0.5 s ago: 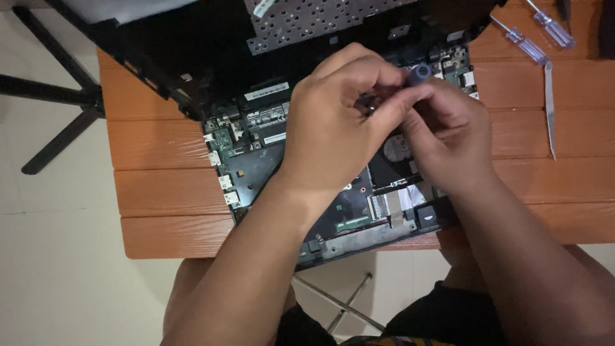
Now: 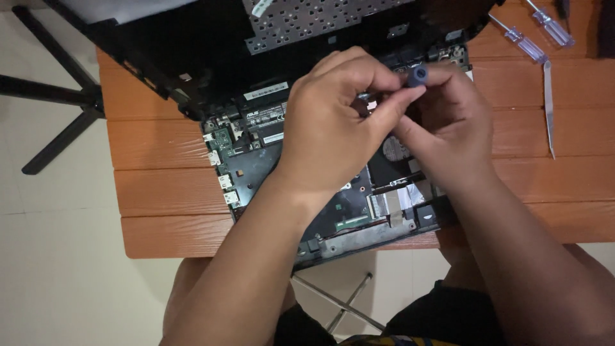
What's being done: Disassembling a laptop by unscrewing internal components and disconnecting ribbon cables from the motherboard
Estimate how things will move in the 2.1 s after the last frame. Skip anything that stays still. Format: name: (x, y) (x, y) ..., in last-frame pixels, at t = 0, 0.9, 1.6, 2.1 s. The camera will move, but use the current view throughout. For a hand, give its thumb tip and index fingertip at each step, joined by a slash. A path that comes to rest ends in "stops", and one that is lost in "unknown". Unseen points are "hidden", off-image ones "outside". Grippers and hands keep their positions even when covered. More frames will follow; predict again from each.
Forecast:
dark screwdriver with blue cap: (410, 78) (416, 98) (412, 87) (411, 93)
left hand: (418, 91)/(400, 98) (419, 111)/(413, 102) (408, 100)/(395, 96) (417, 100)/(389, 103)
right hand: (391, 108)/(404, 89) (398, 106)/(403, 115) (394, 107)/(392, 103) (389, 108)/(389, 99)

